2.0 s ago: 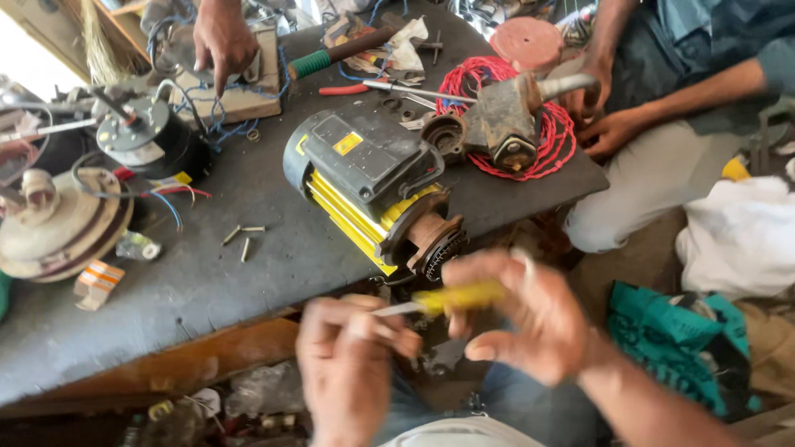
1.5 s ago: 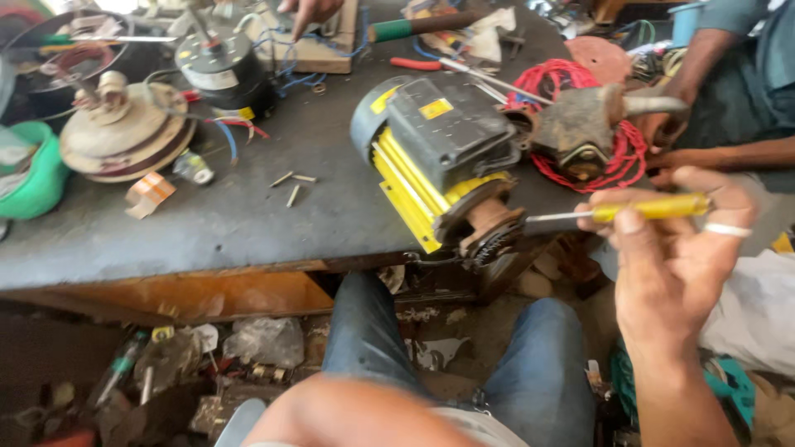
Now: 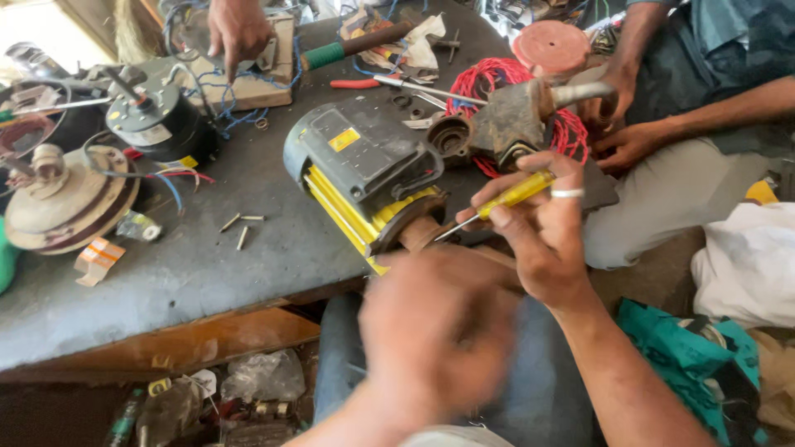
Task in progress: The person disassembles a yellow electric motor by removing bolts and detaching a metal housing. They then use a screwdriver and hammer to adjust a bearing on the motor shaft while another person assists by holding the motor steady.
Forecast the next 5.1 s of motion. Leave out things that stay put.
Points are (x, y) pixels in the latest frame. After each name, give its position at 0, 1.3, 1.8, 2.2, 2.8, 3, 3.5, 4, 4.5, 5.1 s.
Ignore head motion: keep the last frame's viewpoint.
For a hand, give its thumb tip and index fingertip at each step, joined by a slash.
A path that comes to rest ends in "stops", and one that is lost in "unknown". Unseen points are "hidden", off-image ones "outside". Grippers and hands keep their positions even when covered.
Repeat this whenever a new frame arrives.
yellow-handled screwdriver: (492, 206) (493, 188) (477, 210) (463, 285) (474, 208) (480, 215) (474, 215) (427, 181) (439, 251) (402, 209)
left hand: (501, 305)/(471, 257) (419, 272)/(430, 254) (425, 271)/(423, 253) (414, 287)/(435, 266) (387, 336)/(403, 314) (417, 345)/(413, 336) (431, 262)/(395, 239) (425, 261)/(396, 238) (425, 262)/(396, 238) (410, 267)/(396, 241)
right hand: (492, 210)/(521, 162) (491, 180)/(509, 124) (475, 215)/(482, 166) (473, 287)/(479, 257) (473, 213)/(502, 174) (477, 218)/(505, 182) (471, 218)/(497, 180) (424, 185)/(414, 143) (449, 252)/(471, 243) (395, 224)/(391, 191)

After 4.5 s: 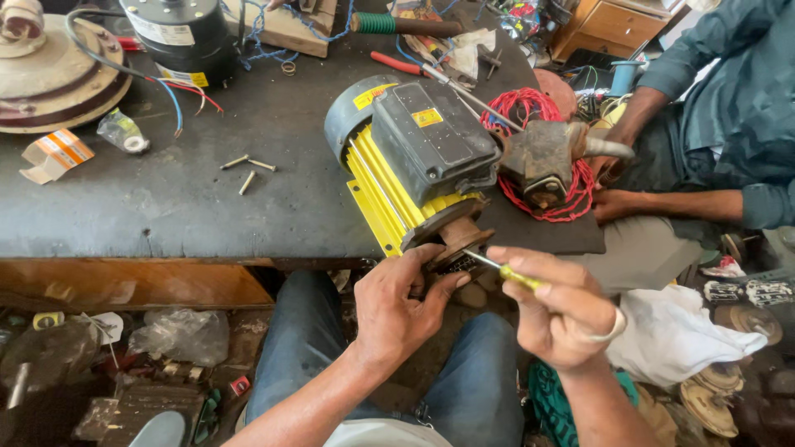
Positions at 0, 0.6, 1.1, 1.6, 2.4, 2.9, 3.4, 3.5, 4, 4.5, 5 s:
yellow-handled screwdriver: (509, 273) (472, 222) (537, 246) (516, 261) (507, 278) (499, 274) (471, 319) (475, 322) (417, 370) (506, 398) (521, 407)
thin dark sealing ring: hidden hidden hidden hidden hidden hidden (469, 294) (471, 294) (402, 348) (456, 366) (489, 355)
left hand: (464, 276)/(439, 245) (445, 277)/(437, 248) (455, 276)/(453, 258) (459, 271)/(460, 251) (480, 270)/(480, 263) (480, 277)/(482, 267) (476, 275)/(480, 260) (462, 286)/(478, 260) (401, 333)/(403, 303) (459, 306)/(462, 314) (450, 314)/(444, 314)
right hand: (514, 276)/(553, 274) (459, 234)/(466, 201) (543, 235)/(573, 229) (528, 255)/(543, 257) (523, 291)/(535, 298) (499, 275)/(507, 251) (459, 312)/(469, 303) (453, 320)/(461, 314) (411, 385)/(413, 377) (474, 394)/(466, 391) (485, 388)/(488, 384)

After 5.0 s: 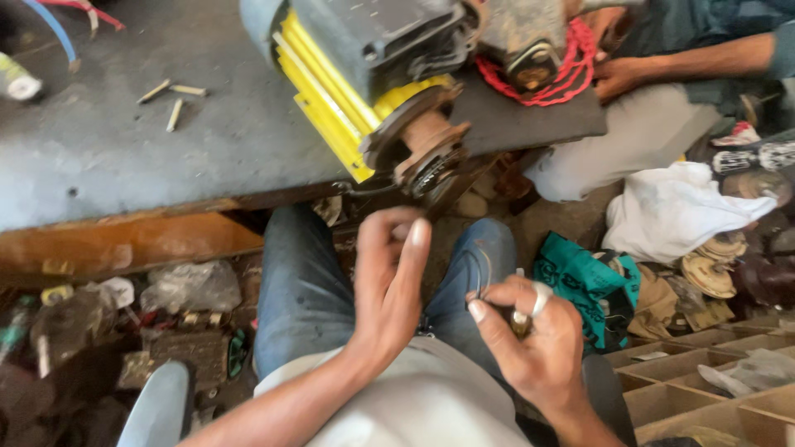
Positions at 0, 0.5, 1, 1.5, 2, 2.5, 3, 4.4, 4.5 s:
yellow-handled screwdriver: (518, 320) (521, 331) (572, 300) (534, 319) (531, 326) (533, 324) (536, 320) (587, 179) (593, 202)
thin dark sealing ring: (478, 271) (496, 258) (489, 263) (497, 268) (514, 277) (513, 281) (512, 278) hidden hidden
left hand: (427, 233)/(423, 234) (497, 295)/(499, 286) (507, 302)/(498, 286) (506, 300)/(500, 284) (506, 297)/(504, 286) (504, 296)/(505, 291) (500, 289)/(503, 290) (437, 205)/(429, 185) (441, 192)/(438, 176)
right hand: (476, 306)/(479, 302) (489, 307)/(492, 295) (535, 292)/(528, 278) (528, 279)/(511, 280) (532, 270)/(515, 277) (535, 269)/(524, 276) (537, 269)/(527, 275) (605, 160)/(602, 137) (618, 198)/(629, 184)

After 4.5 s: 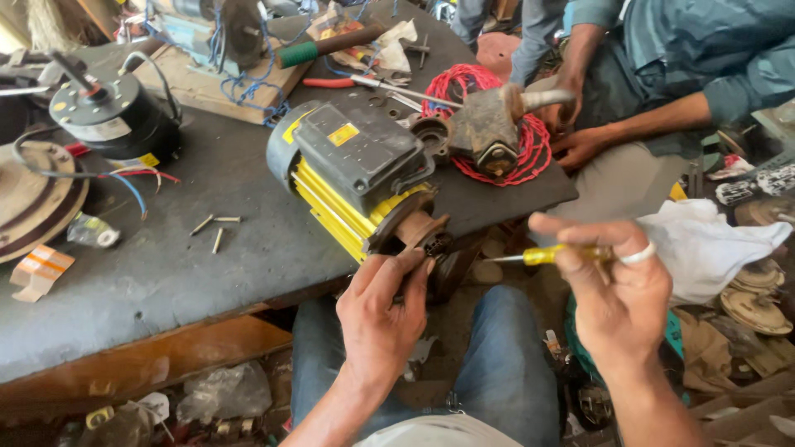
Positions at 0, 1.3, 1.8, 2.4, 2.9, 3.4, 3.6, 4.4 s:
yellow-handled screwdriver: (547, 256) (508, 257) (456, 291) (509, 251) (504, 254) (512, 239) (499, 244) (454, 305)
left hand: (426, 262)/(421, 250) (448, 274)/(447, 247) (431, 285)/(445, 244) (429, 285)/(442, 244) (426, 287)/(442, 246) (425, 282)/(446, 241) (424, 277)/(440, 235) (394, 286)/(436, 241)
right hand: (564, 251)/(572, 239) (510, 266)/(527, 262) (465, 301)/(472, 294) (529, 261)/(526, 245) (519, 265)/(517, 252) (533, 243)/(523, 229) (512, 249)/(509, 235) (461, 317)/(458, 299)

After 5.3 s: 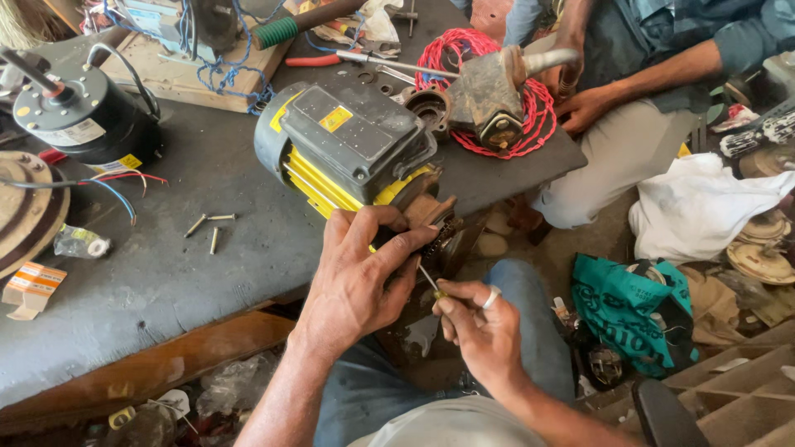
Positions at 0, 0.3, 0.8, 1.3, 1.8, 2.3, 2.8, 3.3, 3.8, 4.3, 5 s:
yellow-handled screwdriver: (439, 293) (455, 273) (516, 227) (490, 222) (476, 236) (449, 296) (440, 333) (465, 370) (467, 364) (465, 368) (461, 379)
left hand: (413, 264)/(431, 232) (403, 273)/(428, 228) (425, 273)/(428, 241) (424, 271)/(425, 248) (421, 268)/(419, 241) (411, 267)/(428, 239) (403, 271)/(379, 251) (414, 283)/(386, 238) (410, 283)/(397, 243) (419, 286)/(400, 246) (417, 284)/(398, 246)
right hand: (445, 306)/(441, 289) (462, 280)/(457, 266) (510, 231)/(510, 216) (506, 234)/(500, 216) (479, 250)/(476, 232) (443, 311)/(442, 288) (441, 352)/(434, 317) (467, 390)/(457, 358) (471, 383)/(462, 356) (461, 267)/(427, 291) (461, 235)/(428, 262)

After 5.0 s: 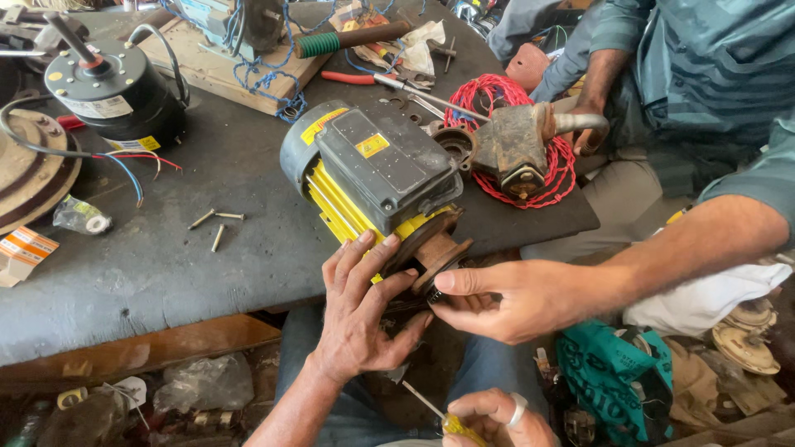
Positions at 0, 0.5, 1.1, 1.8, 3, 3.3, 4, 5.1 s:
yellow-handled screwdriver: (448, 422) (448, 437) (681, 282) (534, 245) (594, 403) (548, 419) (550, 426) (513, 182)
left hand: (421, 316)/(410, 275) (415, 316)/(412, 274) (428, 310)/(412, 272) (422, 293)/(422, 273) (414, 297)/(421, 271) (413, 298)/(418, 269) (411, 296)/(416, 271) (417, 310)/(414, 273)
right hand: (470, 273)/(434, 295) (468, 277)/(446, 287) (616, 239)/(603, 242) (552, 236)/(572, 173) (472, 275)/(432, 289) (470, 302)/(429, 302) (475, 263)/(427, 292) (513, 190)/(520, 178)

